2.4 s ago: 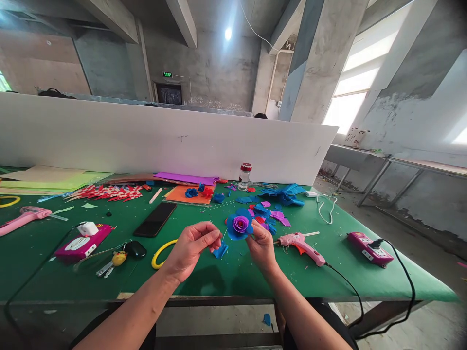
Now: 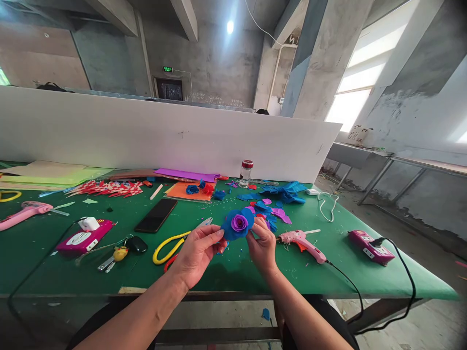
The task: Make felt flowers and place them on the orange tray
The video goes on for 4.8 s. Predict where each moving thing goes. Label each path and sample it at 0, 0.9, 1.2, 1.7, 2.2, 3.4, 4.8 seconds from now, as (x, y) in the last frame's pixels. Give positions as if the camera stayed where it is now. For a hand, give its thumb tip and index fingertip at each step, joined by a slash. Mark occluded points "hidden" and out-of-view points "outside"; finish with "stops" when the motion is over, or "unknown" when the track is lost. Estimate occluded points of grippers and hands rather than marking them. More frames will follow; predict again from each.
left hand: (226, 231)/(224, 235) (224, 227)/(226, 240) (225, 229)/(224, 241) (229, 233)/(227, 240) (229, 237)/(230, 243) (228, 232)/(226, 236) (231, 234)/(225, 248)

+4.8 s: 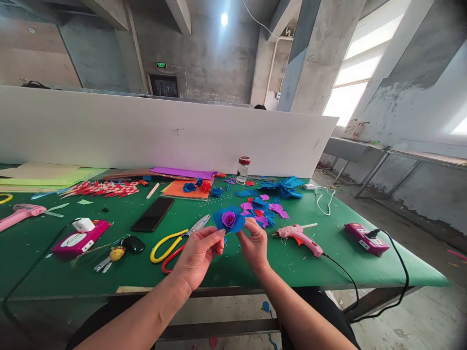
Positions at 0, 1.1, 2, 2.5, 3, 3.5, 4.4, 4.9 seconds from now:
left hand: (227, 231)/(221, 245) (226, 231)/(221, 245) (228, 233)/(229, 238) (228, 233)/(223, 245) (221, 228)/(218, 240) (221, 228)/(219, 237) (218, 225)/(216, 236) (218, 225)/(218, 231)

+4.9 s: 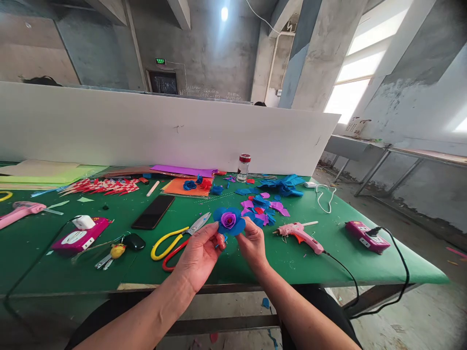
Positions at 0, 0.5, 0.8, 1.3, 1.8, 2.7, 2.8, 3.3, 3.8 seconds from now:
blue felt flower with purple center: (228, 221) (240, 217) (237, 218) (230, 214) (223, 222) (220, 222) (221, 222) (239, 222) (229, 213)
left hand: (219, 223)/(219, 229) (230, 239)/(227, 252) (220, 224)/(218, 226) (210, 234)/(215, 226) (213, 236)/(222, 232) (213, 243)/(222, 243) (215, 244)/(224, 244) (208, 226)/(209, 228) (229, 234)/(229, 238)
right hand: (234, 226)/(233, 236) (236, 223)/(235, 229) (233, 225)/(231, 232) (234, 222)/(232, 225) (232, 229)/(227, 233) (225, 233)/(223, 235) (225, 233)/(223, 235) (232, 227)/(233, 239) (229, 228)/(226, 238)

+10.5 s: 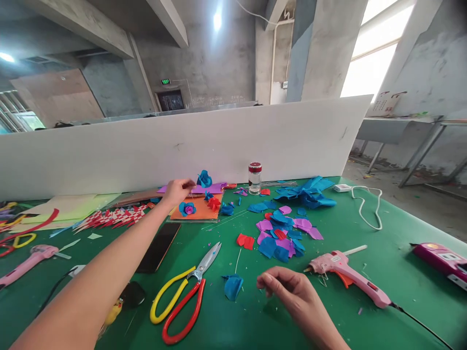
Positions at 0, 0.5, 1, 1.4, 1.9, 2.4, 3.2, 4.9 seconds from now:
all-blue felt flower: (204, 180) (250, 232) (277, 252) (286, 247) (285, 247) (265, 255) (266, 272) (257, 269)
left hand: (198, 187)/(196, 188) (255, 262)/(252, 262) (272, 283)/(268, 282) (278, 292)/(271, 298) (281, 297)/(277, 299) (265, 285)/(262, 285) (248, 270)/(254, 269) (252, 274)/(250, 268)
right hand: (264, 274)/(259, 289) (291, 254)/(280, 254) (271, 278)/(271, 280) (277, 266)/(275, 269) (281, 267)/(283, 272) (262, 286)/(257, 279) (290, 263)/(284, 264) (299, 256)/(281, 276)

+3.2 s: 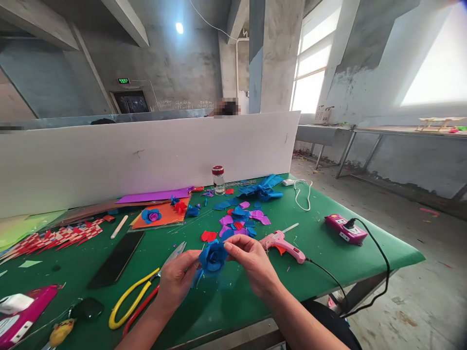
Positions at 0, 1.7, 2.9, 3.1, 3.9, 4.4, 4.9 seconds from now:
all-blue felt flower: (213, 257) (206, 256) (219, 272) (215, 270) (202, 245) (206, 248) (205, 247)
left hand: (201, 260)/(208, 259) (206, 262)/(205, 259) (212, 274)/(215, 284) (208, 268)/(211, 274) (200, 256)/(200, 262) (203, 259)/(203, 264) (202, 260)/(203, 264)
right hand: (226, 244)/(225, 247) (232, 237)/(222, 256) (222, 252)/(227, 260) (232, 236)/(231, 245) (222, 243)/(217, 254) (216, 250)/(215, 264) (223, 242)/(221, 261)

